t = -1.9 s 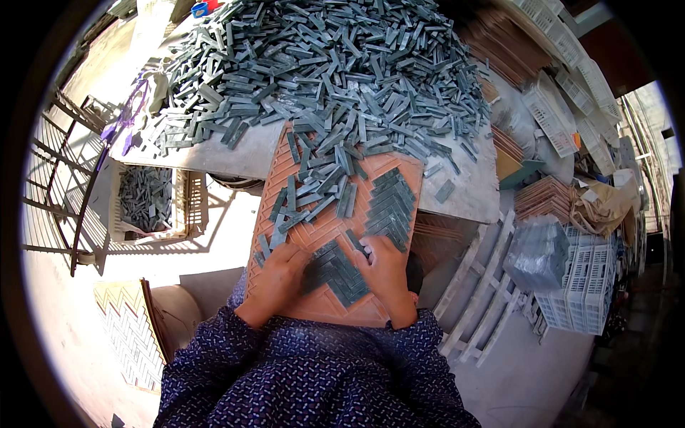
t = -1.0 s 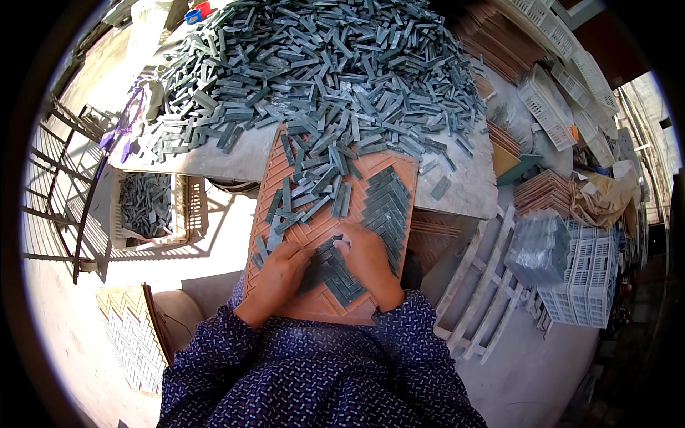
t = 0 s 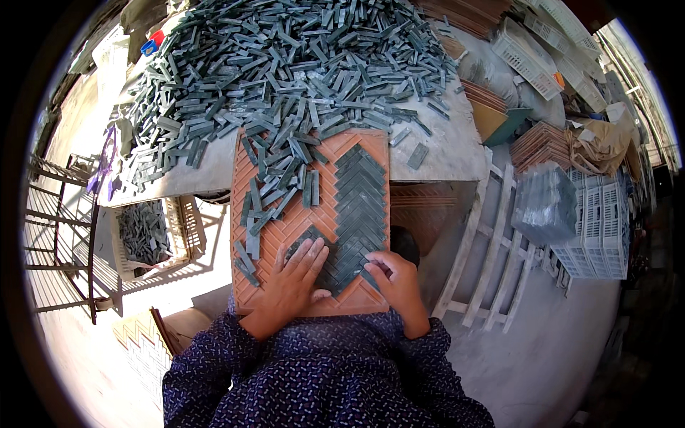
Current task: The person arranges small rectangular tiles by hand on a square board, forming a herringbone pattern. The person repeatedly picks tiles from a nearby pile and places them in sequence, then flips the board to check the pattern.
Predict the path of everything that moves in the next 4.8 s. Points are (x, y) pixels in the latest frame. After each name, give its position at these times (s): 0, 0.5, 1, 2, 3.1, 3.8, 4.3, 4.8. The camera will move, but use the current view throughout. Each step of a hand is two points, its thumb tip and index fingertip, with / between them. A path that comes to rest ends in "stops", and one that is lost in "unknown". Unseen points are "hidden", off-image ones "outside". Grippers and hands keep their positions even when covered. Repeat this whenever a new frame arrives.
gray-green rectangular tile: hidden hidden hidden hidden hidden (341, 251) (340, 274) (327, 278)
left hand: (327, 296)/(324, 249) (323, 297)/(316, 257) (317, 283)/(315, 255) (314, 281)/(314, 255) (313, 277)/(313, 252) (324, 282)/(318, 251) (325, 282)/(324, 273) (315, 281)/(321, 271)
right hand: (368, 266)/(370, 255) (341, 261)/(337, 253) (329, 242)/(322, 235) (334, 256)/(322, 244) (324, 249)/(310, 237) (351, 253)/(349, 229) (350, 274)/(349, 263) (346, 278)/(342, 275)

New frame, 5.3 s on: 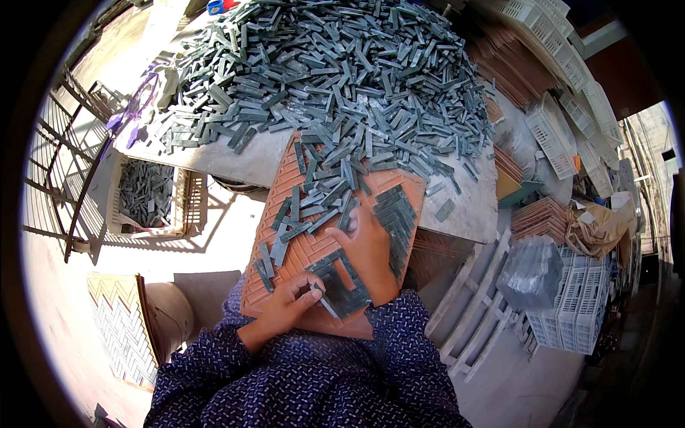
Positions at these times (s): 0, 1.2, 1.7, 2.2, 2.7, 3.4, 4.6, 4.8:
gray-green rectangular tile: (326, 304) (321, 290) (308, 282) (317, 282) (317, 299) (313, 290) (327, 296) (202, 226)
gray-green rectangular tile: (351, 215) (351, 215) (351, 215) (351, 215) (351, 215) (351, 216) (344, 302) (349, 289)
left hand: (319, 292)/(323, 293) (312, 282)/(324, 270) (298, 272)/(310, 261) (309, 279)/(320, 268) (314, 289)/(320, 287) (315, 278)/(326, 268) (321, 295)/(335, 278) (187, 222)/(200, 210)
right hand: (338, 229)/(354, 217) (346, 286)/(350, 280) (341, 263)/(342, 259) (327, 294)/(332, 284) (332, 294)/(335, 290) (347, 234)/(358, 225) (327, 301)/(332, 288) (337, 301)/(343, 290)

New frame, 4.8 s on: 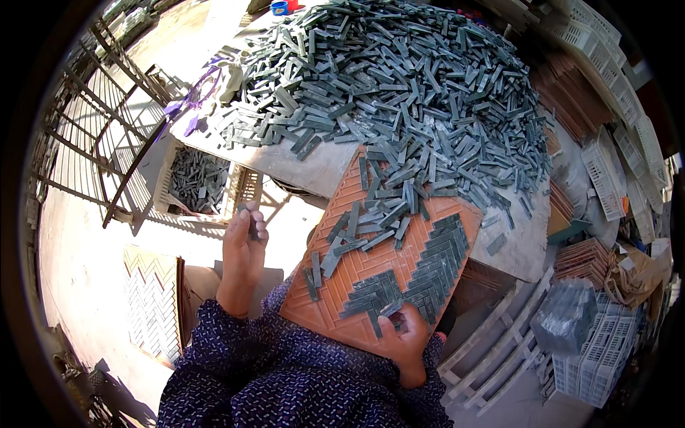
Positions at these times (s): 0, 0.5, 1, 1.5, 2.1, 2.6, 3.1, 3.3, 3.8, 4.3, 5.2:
gray-green rectangular tile: (392, 309) (408, 294) (399, 264) (394, 264) hidden hidden hidden hidden hidden hidden hidden
gray-green rectangular tile: (402, 228) (402, 228) (402, 228) (402, 228) (402, 228) (402, 228) (402, 228) (402, 228) (400, 224) (410, 255) (400, 255)
left hand: (239, 221)/(253, 210) (221, 233)/(232, 225) (258, 237)/(267, 233) (334, 271)/(340, 265) (363, 258)/(363, 249) (355, 273)/(357, 266) (353, 277)/(355, 268) (355, 279)/(359, 272) (364, 276)/(367, 269) (371, 278)/(372, 269) (339, 283)/(344, 272)
right hand: (377, 318)/(385, 308) (408, 297)/(403, 287) (400, 273)/(403, 264) (397, 272)/(395, 250) (409, 286)/(415, 264) (398, 296)/(403, 283) (401, 302)/(404, 290) (403, 302)/(405, 291) (398, 230)/(412, 214) (411, 257)/(413, 242) (401, 265)/(407, 248)

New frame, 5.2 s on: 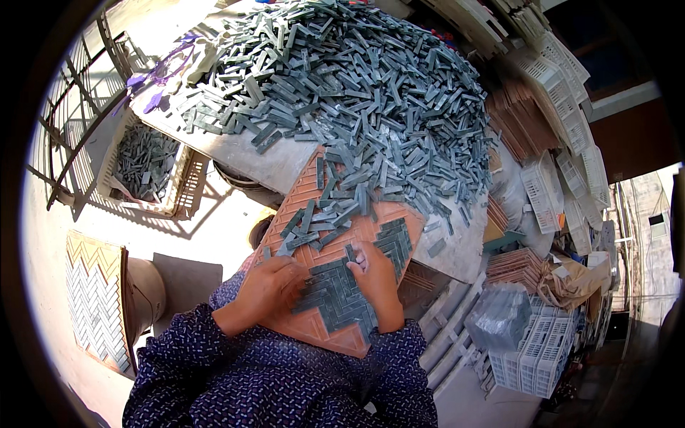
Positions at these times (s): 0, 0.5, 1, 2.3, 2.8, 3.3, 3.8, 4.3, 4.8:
gray-green rectangular tile: hidden hidden hidden (346, 227) (346, 227) (346, 227) (346, 227) (354, 218) (353, 239)
left hand: (292, 277)/(298, 267) (312, 270)/(320, 264) (314, 270)/(322, 263) (320, 255)/(319, 245) (318, 263)/(319, 256) (324, 270)/(340, 253) (309, 276)/(327, 259) (305, 277)/(315, 265) (308, 259)/(317, 245)
right hand: (350, 264)/(357, 247) (350, 256)/(348, 240) (363, 260)/(367, 257) (357, 250)/(359, 246) (355, 251)/(357, 236) (358, 249)/(355, 237) (358, 246)/(355, 230) (349, 220)/(359, 209) (341, 238)/(347, 234)

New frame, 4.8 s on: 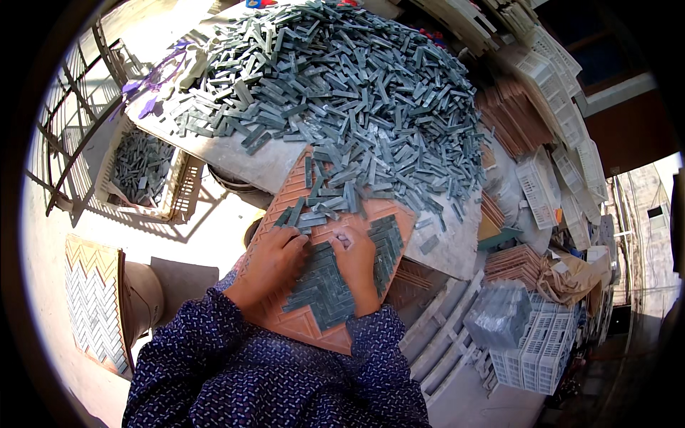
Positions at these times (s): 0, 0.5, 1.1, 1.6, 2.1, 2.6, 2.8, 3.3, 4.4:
gray-green rectangular tile: (344, 239) (345, 234) (346, 230) (328, 238) (332, 235) (332, 235) (332, 235) (332, 235) hidden
left hand: (299, 259)/(307, 244) (305, 258)/(313, 249) (307, 259)/(313, 254) (306, 254)/(312, 246) (312, 250)/(321, 241) (313, 251)/(321, 242) (312, 249)/(320, 241) (312, 251)/(320, 241) (341, 225)/(348, 218)
right hand: (332, 238)/(337, 234) (333, 236)/(339, 226) (353, 238)/(355, 227) (344, 236)/(343, 225) (342, 212)/(345, 202) (358, 244)/(360, 245) (356, 242)/(357, 237) (354, 234)/(354, 223) (358, 240)/(362, 230)

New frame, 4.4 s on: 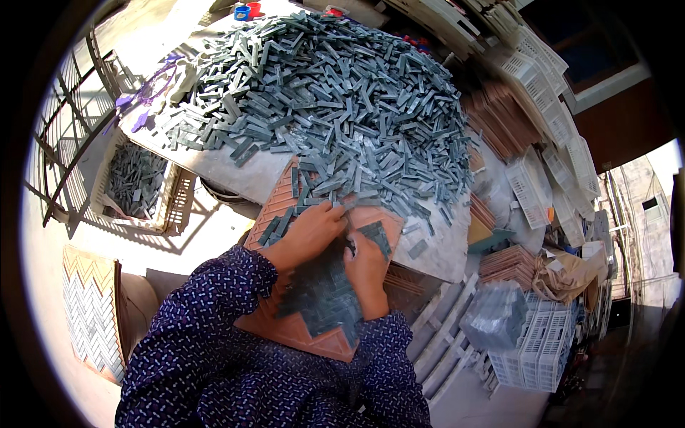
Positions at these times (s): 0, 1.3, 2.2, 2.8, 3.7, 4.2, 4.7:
gray-green rectangular tile: (349, 245) (327, 244) (322, 234) hidden hidden hidden hidden
left hand: (330, 233)/(336, 226) (317, 256)/(318, 245) (304, 249)/(306, 243) (328, 234)/(327, 227) (317, 227)/(317, 216) (311, 234)/(314, 228) (314, 235)/(317, 230)
right hand: (347, 248)/(351, 237) (333, 243)/(331, 235) (341, 228)/(345, 223) (345, 223)/(351, 216) (349, 228)/(354, 231) (347, 218)/(345, 206) (346, 222)/(344, 213)

